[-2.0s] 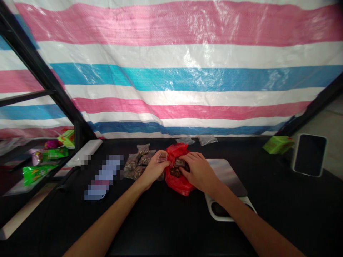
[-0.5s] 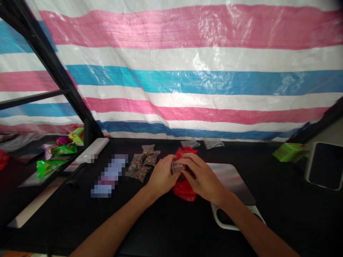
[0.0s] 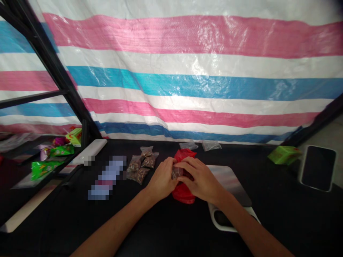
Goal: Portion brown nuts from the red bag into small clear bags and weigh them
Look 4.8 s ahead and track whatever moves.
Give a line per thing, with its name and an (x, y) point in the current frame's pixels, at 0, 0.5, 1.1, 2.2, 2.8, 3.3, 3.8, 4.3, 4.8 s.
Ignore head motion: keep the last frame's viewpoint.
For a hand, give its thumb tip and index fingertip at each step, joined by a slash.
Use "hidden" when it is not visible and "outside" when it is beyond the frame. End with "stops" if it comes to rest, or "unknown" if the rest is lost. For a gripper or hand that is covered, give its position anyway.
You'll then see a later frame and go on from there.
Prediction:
small clear bag of nuts: (175, 173) (167, 165) (165, 166) (157, 155) (173, 170) (174, 172) (173, 169) (164, 161) (171, 169)
small clear scoop cup: (180, 171) (186, 167) (184, 173) (183, 165) (180, 169) (179, 169) (180, 168) (189, 156) (194, 159)
red plastic bag of nuts: (184, 180) (184, 180) (187, 177) (194, 179) stops
left hand: (180, 174)/(179, 166) (172, 163)/(168, 161) (171, 170)/(168, 161) (163, 153)/(160, 149) (180, 172)/(179, 165) (181, 174)/(179, 165) (182, 169)/(178, 164) (173, 159)/(168, 160) (185, 173)/(180, 170)
right hand: (180, 175)/(175, 168) (192, 170)/(185, 164) (188, 177)/(184, 171) (187, 169)/(187, 165) (184, 173)/(178, 165) (183, 175)/(173, 168) (184, 170)/(174, 164) (193, 157)/(189, 151) (197, 159)/(192, 154)

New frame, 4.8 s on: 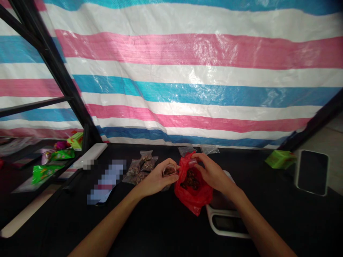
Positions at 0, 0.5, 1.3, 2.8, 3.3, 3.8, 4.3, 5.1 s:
small clear bag of nuts: (169, 172) (164, 165) (169, 168) (166, 167) (171, 171) (174, 177) (223, 186) (228, 188)
small clear scoop cup: (192, 163) (194, 163) (189, 165) (186, 169) (188, 173) stops
left hand: (182, 176)/(178, 173) (172, 165)/(171, 163) (170, 170)/(170, 165) (174, 173)/(171, 168) (177, 170)/(172, 160) (183, 182)/(178, 163) (178, 176)/(180, 162) (174, 170)/(176, 159)
right hand: (195, 162)/(190, 158) (198, 164)/(192, 159) (195, 167)/(188, 162) (188, 175)/(182, 166) (190, 176)/(181, 166) (182, 177)/(180, 180) (217, 168)/(211, 163) (219, 160)/(215, 156)

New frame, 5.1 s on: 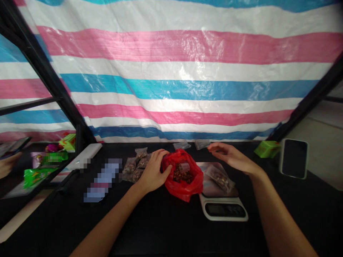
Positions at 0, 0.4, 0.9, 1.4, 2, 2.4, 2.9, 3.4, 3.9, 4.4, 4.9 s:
small clear bag of nuts: (220, 179) (220, 179) (220, 179) (219, 175) (198, 162) (185, 168) stops
left hand: (170, 166)/(170, 155) (161, 167)/(167, 153) (159, 165)/(161, 151) (161, 161)/(163, 150) (158, 160)/(161, 149) stops
right hand: (212, 153)/(208, 150) (210, 157)/(206, 153) (211, 159)/(207, 156) (212, 181)/(204, 162) (193, 167)/(187, 152) (183, 173)/(174, 158) (183, 175)/(178, 165) (185, 173)/(177, 165) (185, 173)/(176, 160) stops

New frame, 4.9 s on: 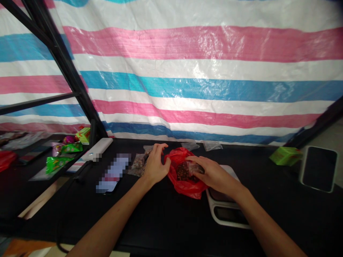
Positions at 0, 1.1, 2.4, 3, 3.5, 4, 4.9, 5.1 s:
small clear bag of nuts: (195, 168) (223, 165) (226, 175) (206, 166) (194, 168) (192, 161) (168, 157) (172, 161)
left hand: (166, 157)/(169, 147) (166, 157)/(168, 147) (170, 159)/(173, 150) (167, 157)/(170, 149) (167, 158)/(171, 150) (187, 175)/(185, 159) (172, 161)/(168, 162) (179, 167)/(173, 164)
right hand: (193, 171)/(185, 159) (222, 176)/(209, 159) (224, 177)/(218, 162) (203, 173)/(197, 159) (196, 173)/(184, 159) (188, 161)/(190, 152) (198, 168)/(189, 167) (198, 168)/(188, 167)

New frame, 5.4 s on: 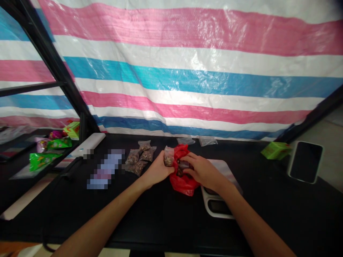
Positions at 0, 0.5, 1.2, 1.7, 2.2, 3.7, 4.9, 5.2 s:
small clear bag of nuts: (169, 157) (164, 150) (164, 150) (167, 154) (172, 161) (161, 153) (161, 160) (159, 157)
small clear scoop cup: (184, 165) (182, 164) (181, 165) (183, 152) (181, 155) (182, 162) (182, 169) (180, 167)
left hand: (175, 169)/(174, 155) (171, 161)/(170, 149) (171, 158)/(170, 149) (170, 158)/(175, 153) (178, 164)/(180, 158) (165, 153)/(163, 153) (169, 166)/(167, 158) (169, 160)/(163, 155)
right hand: (186, 169)/(179, 161) (184, 169)/(179, 162) (181, 167)/(176, 162) (185, 156)/(183, 149) (182, 160)/(180, 151) (186, 167)/(179, 160) (187, 173)/(179, 169) (184, 174)/(177, 162)

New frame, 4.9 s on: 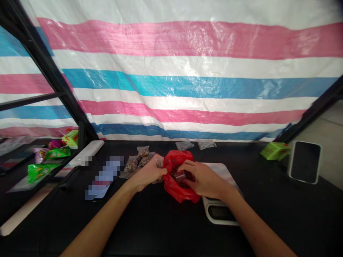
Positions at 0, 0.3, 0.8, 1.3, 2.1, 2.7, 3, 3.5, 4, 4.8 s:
small clear bag of nuts: (159, 167) (157, 164) (157, 162) (157, 164) (169, 170) (170, 171) (168, 164) (165, 163) (187, 158) (217, 176)
small clear scoop cup: (181, 176) (179, 173) (177, 171) (177, 172) (174, 168) (176, 169) (180, 160) (178, 172) (178, 175) (178, 175)
red plastic bag of nuts: (181, 176) (180, 176) (180, 175) (180, 176) (183, 184) stops
left hand: (167, 173)/(165, 165) (167, 166)/(161, 161) (167, 165)/(163, 161) (168, 164)/(164, 159) (175, 172)/(176, 167) (177, 175)/(178, 167) (176, 166)/(175, 161) (174, 163)/(172, 156) (172, 163)/(170, 151) (167, 163)/(170, 157)
right hand: (186, 179)/(178, 175) (183, 180)/(176, 168) (181, 178)/(177, 170) (179, 178)/(176, 171) (180, 172)/(169, 164) (178, 173)/(171, 163) (184, 163)/(180, 156) (178, 176)/(175, 156) (189, 164)/(187, 150) (227, 155)/(225, 151)

